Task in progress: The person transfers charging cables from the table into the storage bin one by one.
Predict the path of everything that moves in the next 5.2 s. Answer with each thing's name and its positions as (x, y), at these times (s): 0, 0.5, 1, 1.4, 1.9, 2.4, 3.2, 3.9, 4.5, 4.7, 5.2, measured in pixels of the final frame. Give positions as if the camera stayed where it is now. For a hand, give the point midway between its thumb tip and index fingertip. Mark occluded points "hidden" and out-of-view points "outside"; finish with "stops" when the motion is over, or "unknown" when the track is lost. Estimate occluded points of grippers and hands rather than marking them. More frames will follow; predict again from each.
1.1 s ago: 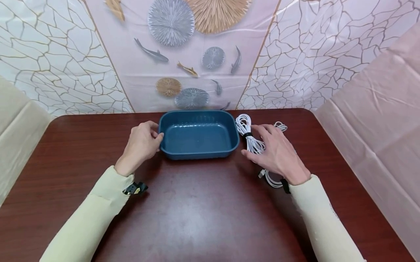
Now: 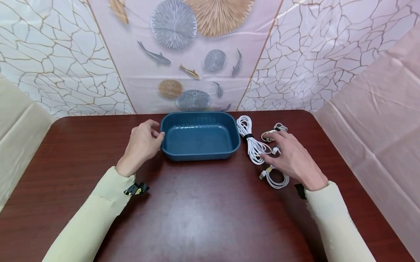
right hand: (267, 146) (275, 149) (280, 151) (282, 151) stops

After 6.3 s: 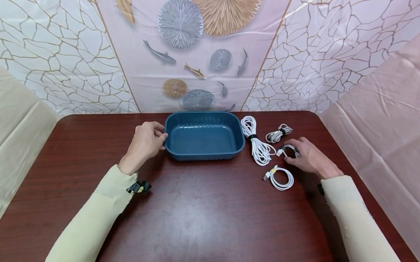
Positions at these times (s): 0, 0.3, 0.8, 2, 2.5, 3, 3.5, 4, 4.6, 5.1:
small coiled white charging cable with dark tie: (289, 151) (289, 151) (291, 151) (292, 148) (294, 147) (294, 145) (294, 143) (293, 141) (291, 139) (289, 137)
right hand: (288, 151) (289, 151) (290, 151) (291, 149) (293, 146) (293, 146) (293, 144) (293, 143) (290, 141) (289, 137)

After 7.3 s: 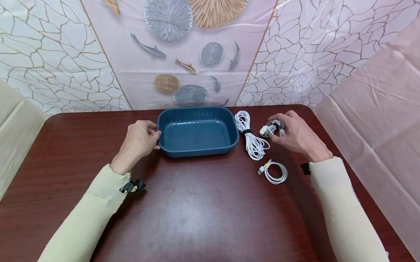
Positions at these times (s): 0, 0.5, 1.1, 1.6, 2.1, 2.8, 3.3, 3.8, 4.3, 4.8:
small coiled white charging cable with dark tie: (273, 127) (270, 128) (268, 127) (267, 126) (265, 124) (262, 123) (259, 121) (257, 120) (253, 118) (250, 118)
right hand: (274, 129) (271, 129) (269, 128) (269, 126) (267, 124) (265, 123) (263, 121) (258, 120) (256, 118) (253, 117)

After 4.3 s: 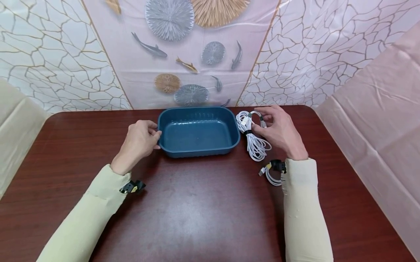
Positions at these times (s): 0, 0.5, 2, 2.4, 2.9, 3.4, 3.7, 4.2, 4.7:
small coiled white charging cable with dark tie: (255, 119) (252, 119) (243, 119) (240, 120) (236, 120) (232, 121) (230, 122) (228, 122) (226, 124)
right hand: (257, 118) (255, 118) (247, 118) (244, 119) (240, 120) (236, 121) (233, 121) (231, 121) (229, 124)

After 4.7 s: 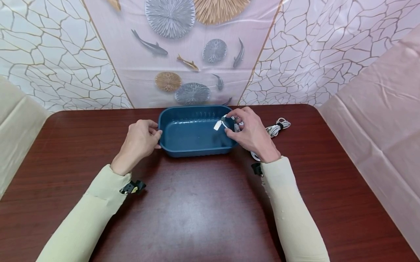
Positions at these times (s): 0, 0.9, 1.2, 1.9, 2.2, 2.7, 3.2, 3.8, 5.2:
small coiled white charging cable with dark tie: (227, 123) (223, 127) (222, 127) (220, 129) (220, 130) (220, 131) (218, 136) stops
right hand: (231, 123) (228, 135) (227, 136) (227, 137) (227, 137) (226, 137) (227, 139) (226, 140) (226, 142)

